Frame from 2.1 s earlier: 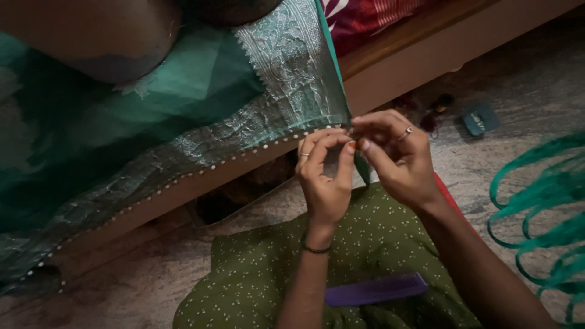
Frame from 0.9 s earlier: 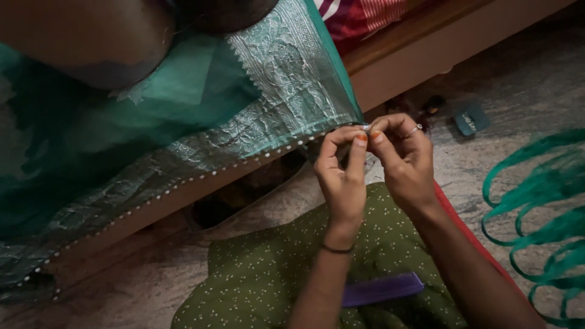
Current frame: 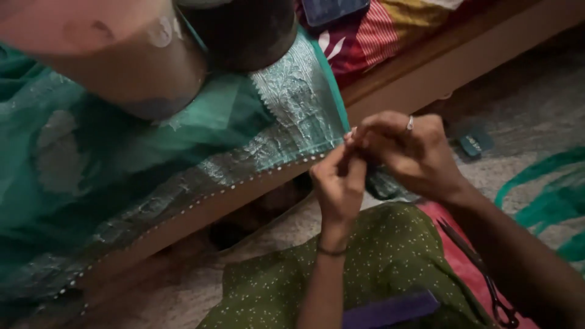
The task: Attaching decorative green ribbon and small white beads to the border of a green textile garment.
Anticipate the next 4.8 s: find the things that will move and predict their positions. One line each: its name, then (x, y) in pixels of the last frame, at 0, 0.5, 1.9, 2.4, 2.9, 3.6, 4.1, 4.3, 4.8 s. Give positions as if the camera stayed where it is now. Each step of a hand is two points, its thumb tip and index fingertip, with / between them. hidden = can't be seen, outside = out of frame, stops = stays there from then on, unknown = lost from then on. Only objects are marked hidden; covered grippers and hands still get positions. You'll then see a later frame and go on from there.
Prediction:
green thread bundle (ribbon strand): (382, 186) hidden (373, 83) (377, 79) (402, 226) (347, 184) (362, 178) (369, 183) (387, 197)
left hand: (357, 151)/(361, 139) (351, 153)/(361, 129) (358, 159)/(380, 149) (360, 162)/(348, 129) (345, 165)/(336, 169) (344, 175)/(335, 186) (342, 172)/(348, 160) (356, 167)/(373, 163) (352, 166)/(365, 163)
right hand: (365, 137)/(359, 133) (361, 121)/(354, 115) unknown

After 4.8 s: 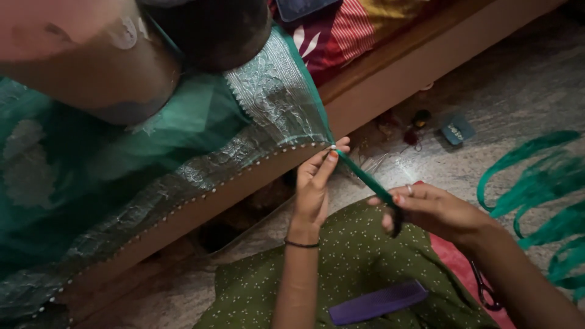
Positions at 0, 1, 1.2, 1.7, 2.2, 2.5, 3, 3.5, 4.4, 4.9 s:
green thread bundle (ribbon strand): (370, 183) (368, 232) (355, 229) (387, 213) (393, 180) (392, 175) (399, 140) (455, 163) (432, 165) (417, 159)
left hand: (332, 154)/(346, 149) (309, 205)/(302, 200) (291, 208)/(272, 202) (388, 211)/(392, 196) (387, 173)/(385, 159) (383, 164)/(388, 160) (386, 183)/(386, 197) (374, 191)/(373, 198) (421, 123)/(425, 121) (399, 119)/(405, 115)
right hand: (397, 197)/(372, 202) (444, 260)/(445, 260) (455, 241)/(450, 229) (405, 198)/(394, 196) (402, 137)/(388, 128) (402, 108)/(389, 102) (433, 58)/(428, 50) (498, 49)/(486, 41) (461, 68)/(455, 71) (441, 69)/(437, 65)

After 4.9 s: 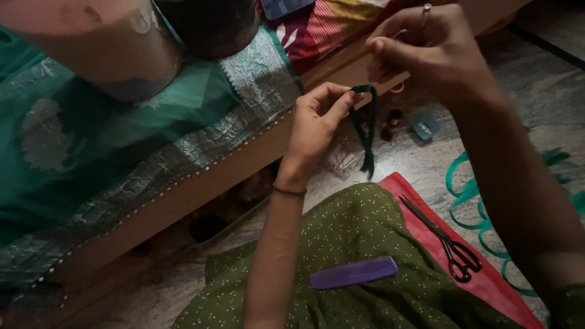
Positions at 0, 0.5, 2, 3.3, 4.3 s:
green thread bundle (ribbon strand): (367, 128) (369, 106) (369, 159) hidden hidden
left hand: (352, 95)/(357, 93) (395, 148)/(406, 134) (300, 134)/(303, 132) (299, 159)/(301, 158) (302, 160)/(303, 158)
right hand: (375, 46)/(373, 45) (372, 29)/(369, 29) (369, 130)/(362, 117) (315, 149)/(308, 146) (315, 149)/(307, 147)

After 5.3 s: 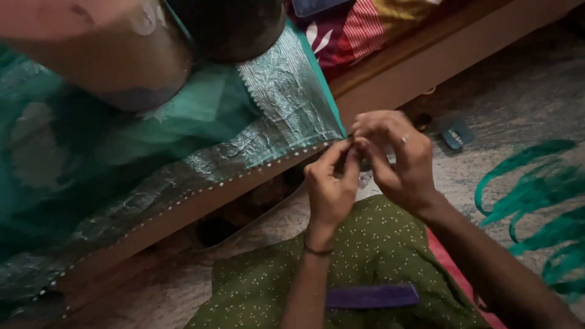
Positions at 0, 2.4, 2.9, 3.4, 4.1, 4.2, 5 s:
green thread bundle (ribbon strand): hidden (355, 79) (363, 80) (357, 80) (358, 108) stops
left hand: (355, 149)/(358, 138) (349, 151)/(366, 149) (355, 153)/(345, 135) (352, 166)/(341, 161) (354, 162)/(344, 156) (353, 161)/(343, 157) (350, 165)/(342, 161)

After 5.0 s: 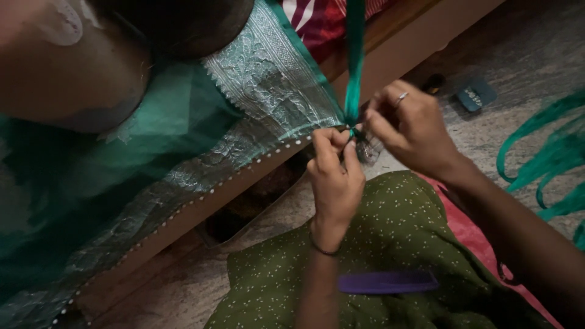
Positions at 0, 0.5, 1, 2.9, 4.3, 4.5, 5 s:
green thread bundle (ribbon strand): (354, 73) (351, 70) (355, 68) hidden (385, 161) (383, 160) (382, 157)
sewing needle: hidden hidden hidden hidden (372, 109) (370, 107) (348, 94)
left hand: (351, 141)/(341, 138) (349, 142)/(338, 137) (349, 144)/(341, 138) (337, 122)/(318, 112) (334, 120)/(331, 115) (333, 111)/(333, 109) (340, 122)/(336, 119)
right hand: (368, 114)/(375, 112) (358, 134)/(356, 124) (368, 133)/(371, 125) unknown

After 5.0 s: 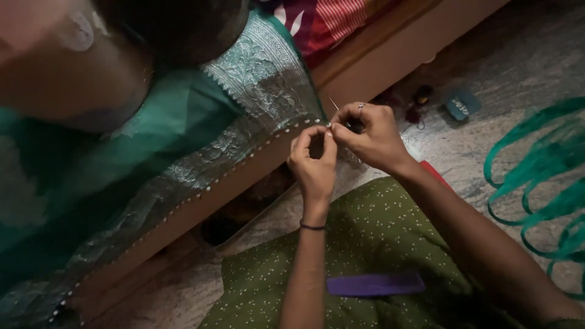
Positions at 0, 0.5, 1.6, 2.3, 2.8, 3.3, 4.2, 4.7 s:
sewing needle: (335, 106) (351, 110) (341, 112) (346, 107) (344, 112) (345, 101) (357, 96) (357, 98)
left hand: (329, 132)/(325, 129) (332, 133)/(335, 128) (335, 140)/(338, 138) (337, 142)/(338, 143) (336, 145)/(346, 138) (333, 137)/(334, 132) (335, 136)/(334, 136) (337, 139)/(341, 136)
right hand: (336, 125)/(335, 123) (353, 132)/(353, 131) (345, 134)/(342, 135) (346, 139)/(344, 134) (350, 133)/(342, 132) (343, 138)/(344, 133) (346, 135)/(351, 130) (348, 134)/(352, 130)

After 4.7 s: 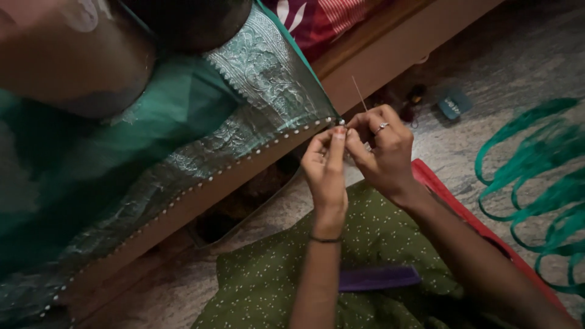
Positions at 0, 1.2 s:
left hand: (339, 134)/(342, 131) (331, 147)/(331, 147)

